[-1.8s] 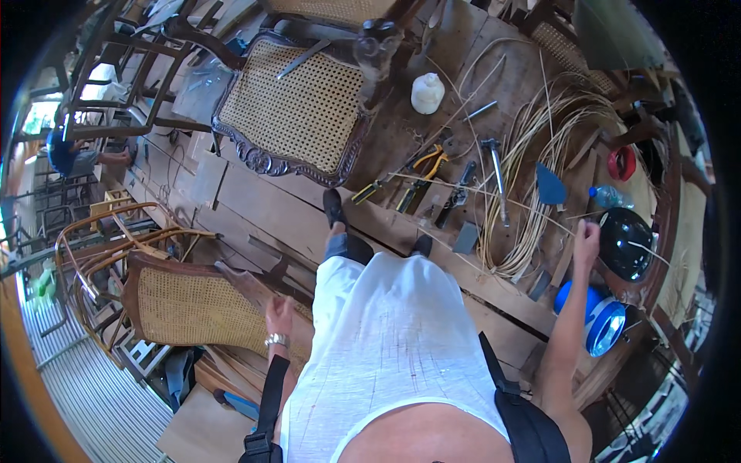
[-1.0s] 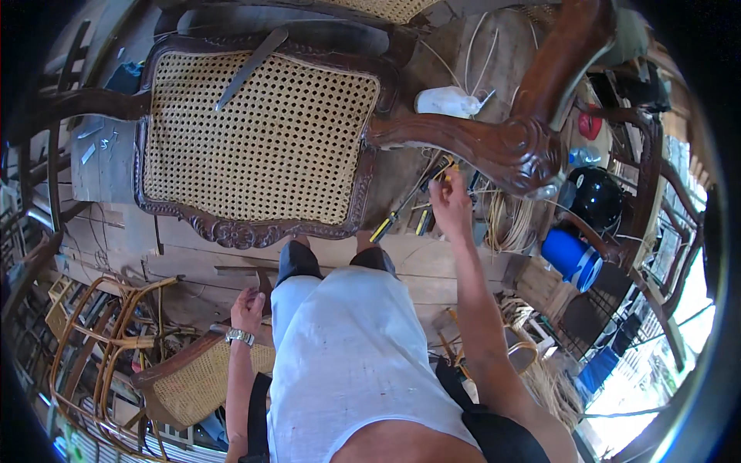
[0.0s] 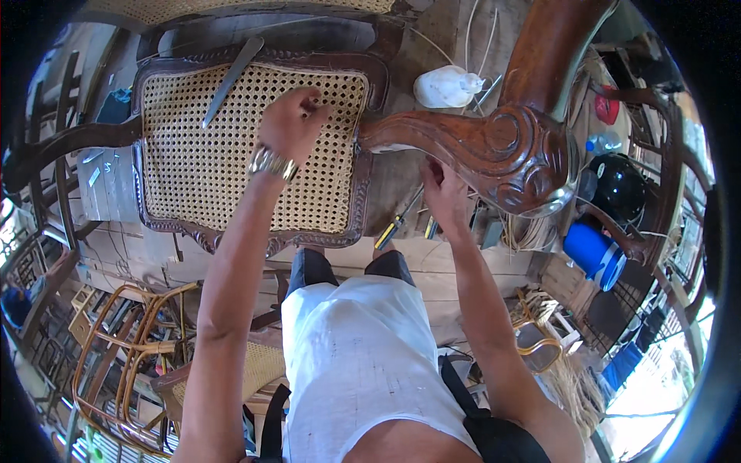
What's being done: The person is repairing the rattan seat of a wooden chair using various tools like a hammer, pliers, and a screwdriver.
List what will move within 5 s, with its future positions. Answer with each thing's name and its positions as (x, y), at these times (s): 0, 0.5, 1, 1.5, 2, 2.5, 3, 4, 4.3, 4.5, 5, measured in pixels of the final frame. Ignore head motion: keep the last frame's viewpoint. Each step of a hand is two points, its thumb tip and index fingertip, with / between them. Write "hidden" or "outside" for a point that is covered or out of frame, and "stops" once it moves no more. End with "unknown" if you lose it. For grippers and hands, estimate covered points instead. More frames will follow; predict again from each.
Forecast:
white plastic glue bottle: (447, 87) (447, 87) (447, 87) (447, 87) (437, 68) (455, 21) stops
left hand: (328, 108)/(316, 96) (346, 157)/(334, 148) (351, 165)/(349, 158) (352, 165)/(345, 156) (350, 168)/(341, 159) (352, 166)/(344, 157) (355, 166)/(349, 155) (357, 161)/(355, 155) (358, 162)/(354, 146) (359, 165)/(354, 146) (369, 169)/(362, 148)
right hand: (425, 170)/(428, 162) (417, 187)/(419, 179) (402, 94)/(404, 80) (438, 157)/(445, 137) (424, 89)/(435, 55) (457, 53)/(474, 42) (361, 100)/(355, 94) (359, 115)/(350, 102) (355, 117)/(344, 103) (360, 117)/(342, 107) (363, 115)/(348, 107)

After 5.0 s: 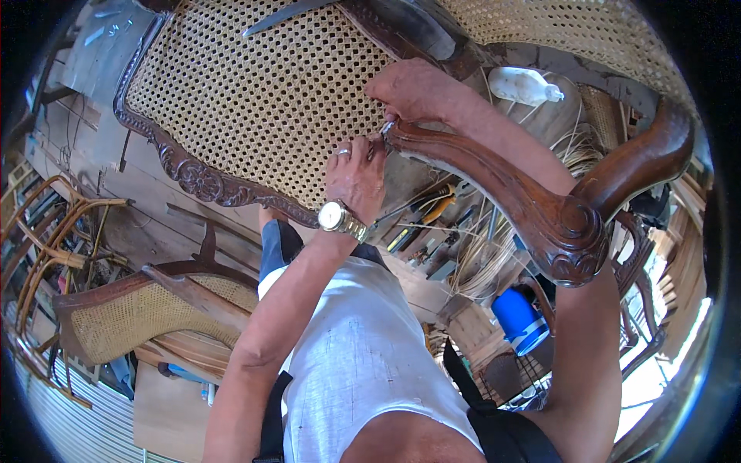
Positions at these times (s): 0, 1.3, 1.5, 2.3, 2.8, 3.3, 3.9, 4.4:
left hand: (374, 164)/(379, 141) (368, 142)/(369, 138) (366, 142)/(372, 134) (347, 130)/(360, 118) (360, 137)/(365, 128) (369, 142)/(374, 135) (369, 127)/(367, 114) (371, 127)/(361, 114)
right hand: (394, 112)/(384, 97) (414, 104)/(400, 92) (429, 95)/(420, 76) (432, 148)/(431, 137) (427, 150)/(428, 129) (433, 106)/(426, 94) (389, 102)/(385, 98) (376, 95)/(373, 92)

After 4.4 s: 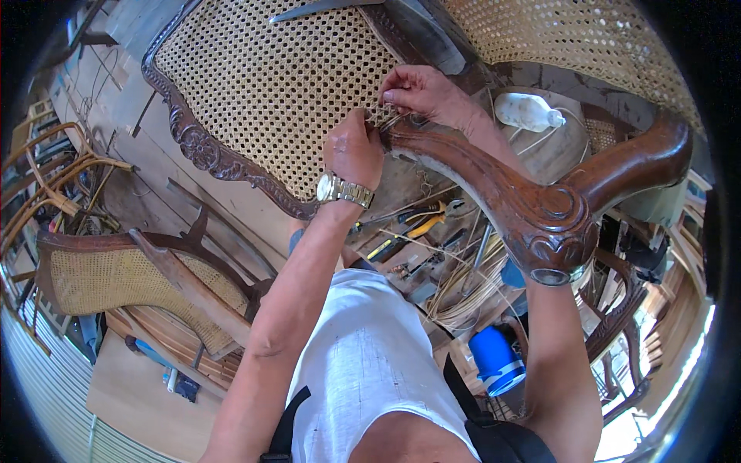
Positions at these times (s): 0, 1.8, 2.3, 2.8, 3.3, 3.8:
left hand: (371, 129)/(364, 116) (363, 153)/(364, 142) (367, 152)/(367, 142) (364, 161)/(360, 155) (352, 155)/(350, 147) (336, 131)/(337, 132)
right hand: (381, 97)/(378, 96) (381, 120)/(383, 101) (408, 111)/(407, 97) (400, 102)/(404, 90) (397, 116)/(401, 88) (398, 114)/(404, 90)

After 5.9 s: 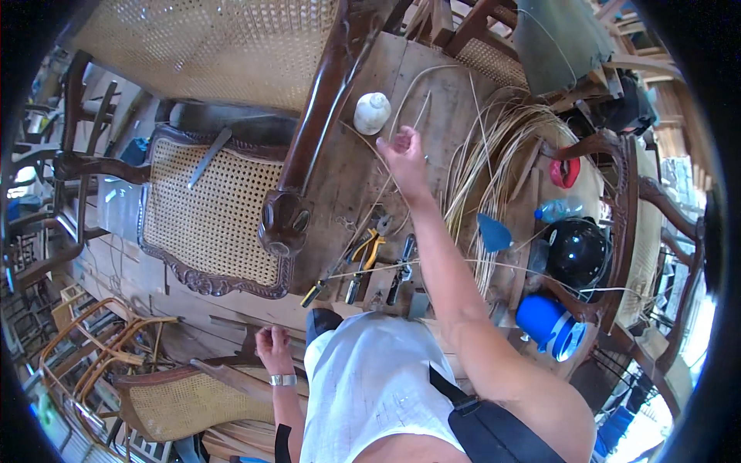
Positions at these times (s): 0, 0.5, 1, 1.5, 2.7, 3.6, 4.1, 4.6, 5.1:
small whitish blade piece: hidden hidden hidden (119, 138) (152, 115) (355, 306) (320, 166) (297, 181) (286, 190)
left hand: (274, 326)/(273, 329) (288, 391)/(286, 393) (233, 368)/(233, 368) (230, 394)/(231, 395) (251, 395)/(254, 397) (195, 348)/(196, 349) (268, 246)/(263, 242) (277, 229)/(274, 226) (277, 229)/(274, 226)
right hand: (380, 138)/(397, 130) (386, 292)/(382, 274) (215, 323)/(212, 309) (110, 185)/(113, 175) (165, 106)/(166, 104) (359, 316)/(353, 303) (349, 173)/(330, 166) (330, 170)/(304, 180) (315, 173)/(294, 186)

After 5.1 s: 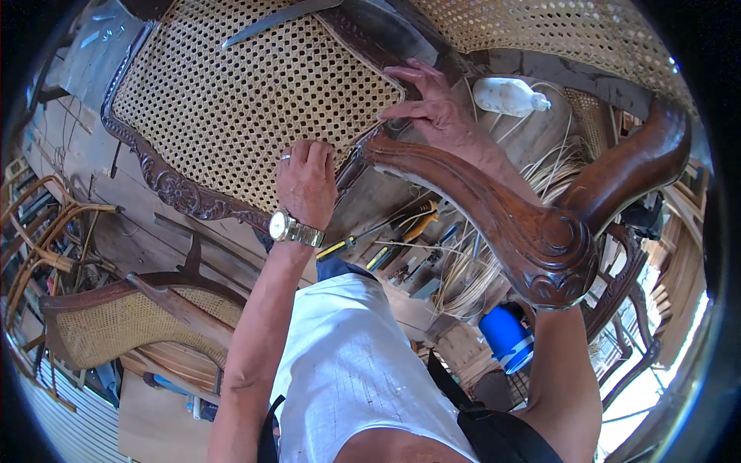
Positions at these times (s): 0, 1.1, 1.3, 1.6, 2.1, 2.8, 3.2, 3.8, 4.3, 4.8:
small whitish blade piece: (380, 117) (361, 130) hidden hidden hidden hidden hidden hidden hidden hidden
left hand: (328, 154)/(325, 150) (324, 143)/(322, 138) (325, 144)/(323, 138) (324, 145)/(323, 140) (324, 142)/(321, 137) (332, 153)/(330, 150) (335, 167)/(334, 162) (316, 194)/(310, 187) (254, 284)/(251, 279) (211, 281)/(210, 276)
right hand: (415, 113)/(385, 115) (389, 140)/(369, 123) (377, 119)/(358, 107) (384, 125)/(360, 120) (389, 138)/(363, 136) (425, 112)/(389, 110) (394, 102)/(370, 83) (399, 91)/(394, 53) (411, 221)/(424, 200) (506, 239)/(512, 238)

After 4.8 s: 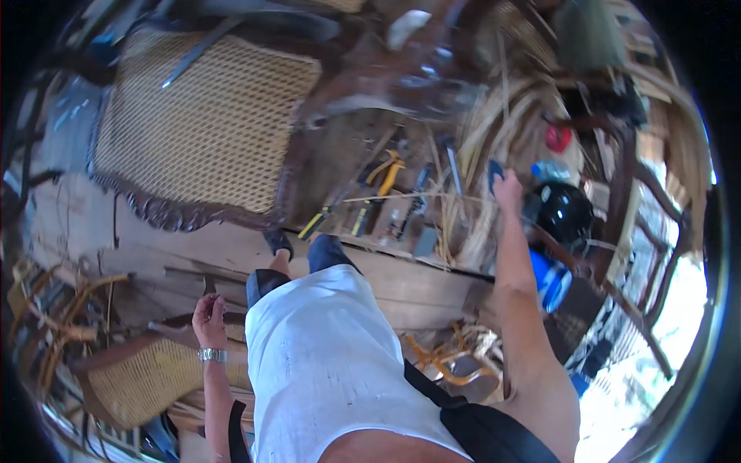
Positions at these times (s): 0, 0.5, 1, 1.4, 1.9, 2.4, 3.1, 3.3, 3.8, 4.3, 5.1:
short thin rattan strip: hidden hidden hidden hidden hidden hidden (376, 245) (356, 217) (389, 153) (360, 130) (310, 96)
left hand: (219, 301)/(218, 296) (263, 289)/(259, 283) (295, 233)/(294, 226) (262, 251)/(260, 246) (288, 235)/(287, 227) (298, 214)/(286, 208) (340, 228)/(315, 212) (342, 219)/(323, 204) (285, 147)/(271, 138) (298, 128)/(290, 119) (297, 128)/(299, 118)
right hand: (493, 174)/(500, 172) (495, 177)/(502, 173) (495, 179)/(500, 177) (498, 177)/(505, 179) (500, 184)/(501, 178) (510, 175)/(524, 171) (346, 223)/(343, 223) (365, 201)/(363, 204) (387, 170)/(386, 171) (394, 88)/(390, 87) (316, 81)/(314, 80)

